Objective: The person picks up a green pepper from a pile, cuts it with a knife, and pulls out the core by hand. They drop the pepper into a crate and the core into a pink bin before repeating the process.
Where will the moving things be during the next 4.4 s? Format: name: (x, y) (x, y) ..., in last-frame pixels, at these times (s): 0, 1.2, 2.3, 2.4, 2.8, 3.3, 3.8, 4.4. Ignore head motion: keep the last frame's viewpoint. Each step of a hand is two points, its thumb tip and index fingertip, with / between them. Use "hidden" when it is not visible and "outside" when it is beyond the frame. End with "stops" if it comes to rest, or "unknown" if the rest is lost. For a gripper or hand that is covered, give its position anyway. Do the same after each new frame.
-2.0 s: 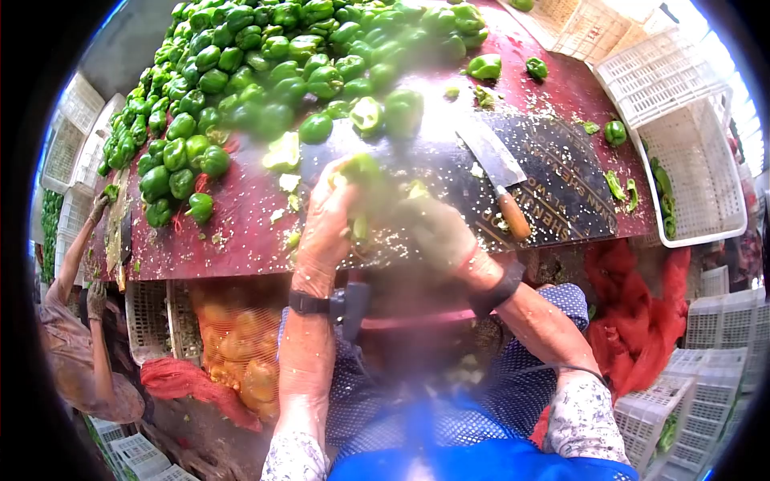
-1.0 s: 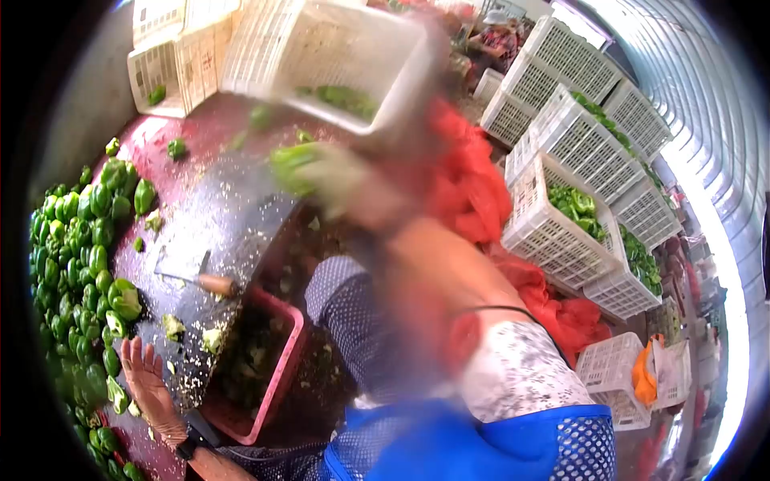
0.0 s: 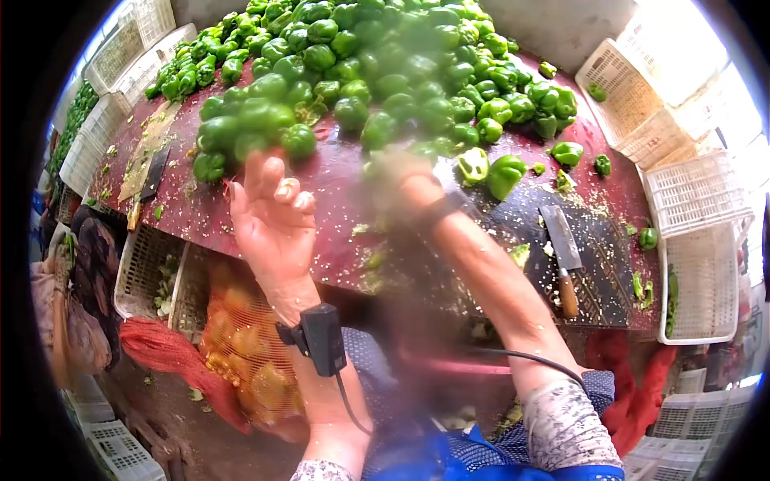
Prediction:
green pepper piece: (383, 174) (542, 277) (534, 257) (536, 259) (526, 299) (523, 290) (498, 282) (474, 271)
large green bell pepper: (505, 176) (505, 176) (505, 176) (505, 176) (505, 176) (505, 176) (505, 176) (515, 202)
left hand: (233, 187)/(258, 152) (542, 270)/(543, 248) (540, 267)/(541, 243) (540, 261)/(537, 248) (541, 268)/(542, 258) (531, 245)/(529, 245) (513, 241)/(504, 227) (496, 228)/(492, 220)
right hand: (383, 181)/(382, 167) (561, 287)/(554, 274) (562, 275)/(562, 262) (562, 279)/(563, 264) (528, 300)/(532, 294) (529, 308)/(526, 288) (550, 252)/(542, 244) (513, 205)/(515, 190)

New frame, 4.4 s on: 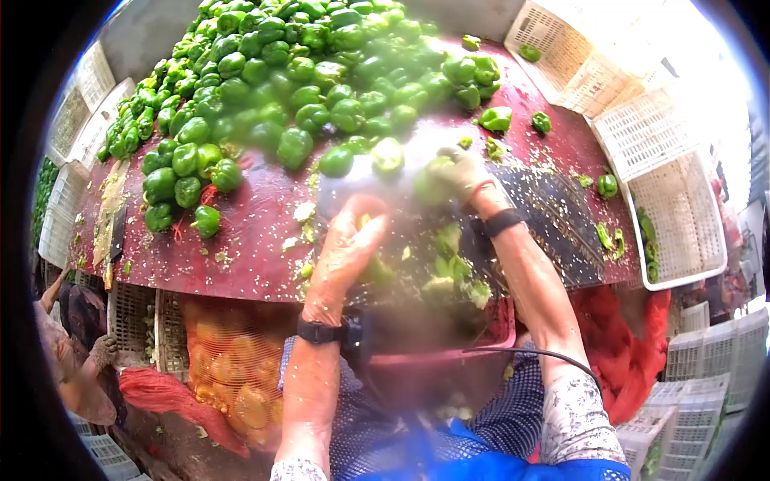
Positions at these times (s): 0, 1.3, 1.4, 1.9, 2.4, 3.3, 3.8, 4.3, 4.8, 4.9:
cleaver with wooden handle: hidden (514, 222) (520, 226) (480, 258) (487, 246) (551, 250) stops
green pepper piece: (377, 262) (424, 290) (429, 300) (341, 280) (420, 283) (412, 301) (431, 310) (428, 312) (425, 314) (437, 316)
large green bell pepper: (436, 182) (458, 267) (466, 271) (359, 218) (434, 219) (436, 233) (472, 239) (472, 246) (445, 231) (457, 231)
left hand: (389, 215)/(386, 208) (448, 247)/(448, 222) (455, 267)/(455, 237) (339, 226)/(336, 210) (437, 229)/(415, 208) (422, 243)/(418, 220) (451, 263)/(446, 219) (457, 268)/(459, 224) (443, 249)/(441, 230) (464, 249)/(461, 234)
right hand: (428, 185)/(429, 170) (513, 251)/(518, 232) (519, 254)/(519, 237) (496, 287)/(480, 262) (496, 285)/(492, 254) (496, 249)/(499, 231) (464, 256)/(478, 229) (468, 260)/(469, 246) (477, 269)/(474, 251) (464, 274)/(465, 250)

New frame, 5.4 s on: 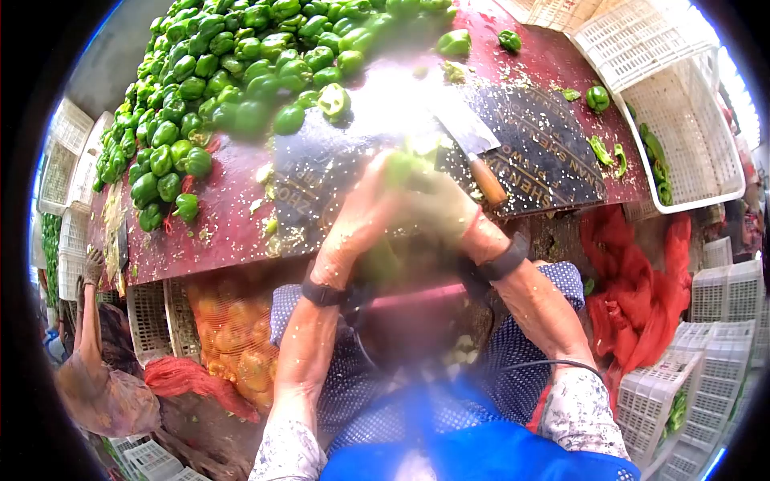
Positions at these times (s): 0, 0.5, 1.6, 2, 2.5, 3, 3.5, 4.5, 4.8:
green pepper piece: (379, 259) (365, 249) (373, 253) (388, 254) (380, 250) (369, 251) (402, 248) hidden hidden
large green bell pepper: (403, 170) (368, 160) (377, 169) (418, 168) (384, 177) (412, 172) (416, 249) hidden hidden
left hand: (414, 187)/(409, 161) (336, 152)/(377, 161) (345, 154)/(386, 157) (417, 184)/(413, 144) (351, 152)/(396, 174) (366, 163)/(381, 175) (368, 162)/(372, 150) (348, 153)/(358, 147) (332, 146)/(344, 138)
right hand: (390, 192)/(385, 179) (401, 223)/(392, 204) (403, 201)/(397, 188) (398, 195)/(394, 180) (418, 209)/(405, 162) (435, 172)/(424, 159) (399, 219)/(389, 221) (740, 316)/(737, 311) (493, 129)/(491, 107)

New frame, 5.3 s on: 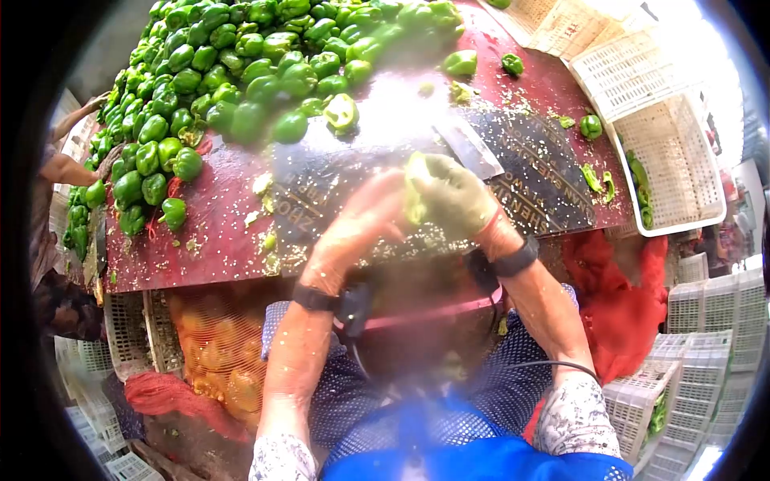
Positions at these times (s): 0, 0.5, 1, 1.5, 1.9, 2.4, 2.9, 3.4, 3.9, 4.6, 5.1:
green pepper half: (416, 190) (425, 199) (422, 199) (377, 193) (364, 183) (299, 173) (341, 237) (411, 247) (376, 257) (370, 238) (375, 257)
cut green pepper with exposed core: (342, 114) (342, 114) (342, 114) (342, 114) (342, 114) (338, 109) (362, 162) (426, 181) (407, 202) (393, 174) (398, 212)
left hand: (398, 193)/(403, 176) (428, 214)/(432, 190) (417, 207)/(423, 198) (367, 177)/(367, 168) (350, 177)/(348, 166) (288, 172)/(293, 141) (345, 167)/(363, 157) (434, 194)/(426, 166) (403, 189)/(408, 165) (376, 164)/(385, 150) (390, 182)/(398, 169)
right hand: (413, 194)/(410, 175) (433, 207)/(435, 189) (440, 206)/(438, 192) (437, 206)/(436, 199) (386, 206)/(374, 206) (339, 107)/(338, 92) (372, 177)/(371, 135) (429, 191)/(432, 168) (433, 189)/(421, 178) (405, 270)/(385, 257) (406, 222)/(398, 210)

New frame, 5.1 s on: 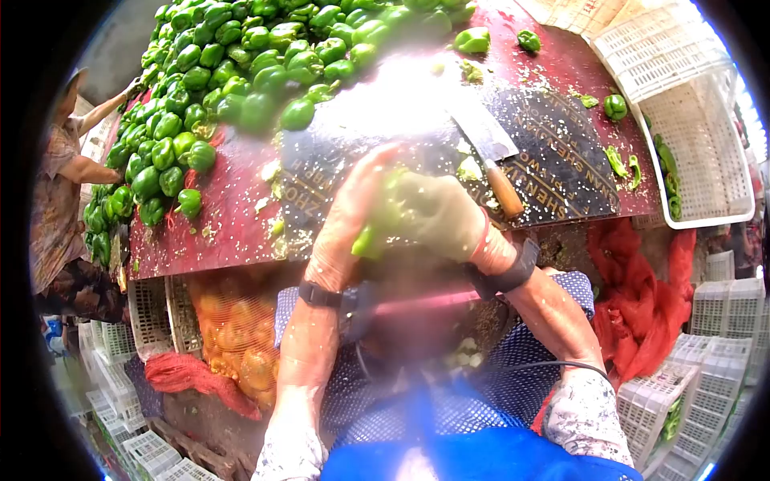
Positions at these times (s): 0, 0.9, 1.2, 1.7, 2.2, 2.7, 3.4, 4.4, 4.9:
green pepper half: (365, 243) (371, 236) (366, 223) (389, 197) (696, 315) hidden hidden hidden hidden
cut green pepper with exposed core: (391, 196) (380, 170) (381, 178) (405, 183) (708, 319) hidden hidden hidden hidden
small rounded green pepper piece: (297, 114) (297, 114) (297, 114) (297, 114) (297, 114) (297, 114) (295, 107) (397, 185) (389, 183)
left hand: (379, 166)/(393, 152) (352, 155)/(388, 153) (348, 145)/(368, 139) (348, 161)/(382, 145) (362, 155)/(373, 144) (306, 153)/(324, 145) (280, 163)/(299, 144) (364, 167)/(391, 153) (427, 193)/(429, 176)
right hand: (394, 207)/(388, 195) (394, 208)/(390, 179) (389, 210)/(387, 192) (382, 208)/(390, 186) (707, 311)/(707, 307) (734, 303)/(732, 293) (283, 123)/(283, 110) (408, 168)/(402, 150) (419, 218)/(426, 206)

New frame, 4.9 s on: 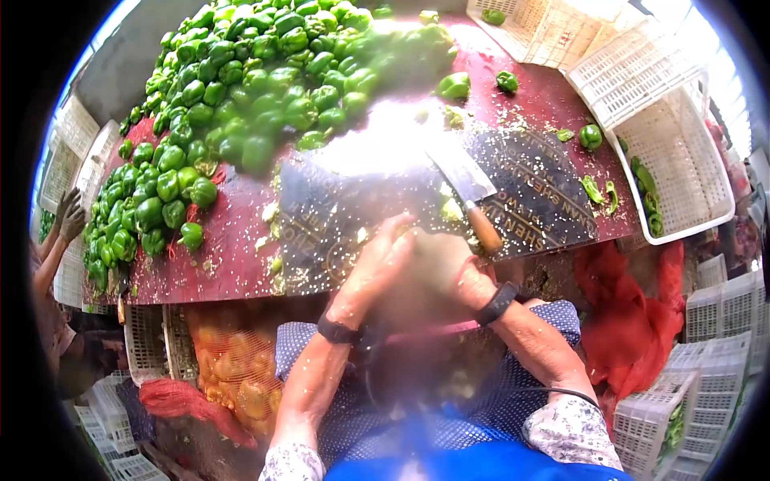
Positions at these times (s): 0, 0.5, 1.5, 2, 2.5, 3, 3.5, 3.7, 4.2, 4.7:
cleaver with wooden handle: (467, 190) (467, 190) (467, 190) (467, 190) (467, 190) (441, 169) (455, 172) (420, 188) (398, 199) (426, 171)
small rounded green pepper piece: (371, 226) (369, 223) (280, 215) (240, 223) (237, 227) (305, 238) (352, 231) (359, 233) (355, 240) (334, 249)
dark green bell pepper: hidden hidden hidden (242, 156) (258, 148) (337, 194) (369, 194) (375, 194) (369, 193) (358, 217)
left hand: (411, 234)/(413, 219) (372, 213)/(375, 195) (291, 206)/(304, 194) (247, 204)/(258, 194) (243, 212)/(248, 194) (298, 196)/(295, 182) (353, 199)/(348, 185) (361, 200)/(353, 193) (354, 202)/(349, 199) (343, 204)/(344, 198)
right hand: (405, 256)/(411, 246) (427, 232)/(424, 227) (324, 198)/(313, 171) (247, 167)/(248, 142) (266, 166)/(276, 125) (404, 194)/(411, 154) (455, 214)/(451, 190) (423, 241)/(418, 205) (401, 231)/(400, 216) (435, 217)/(433, 188)

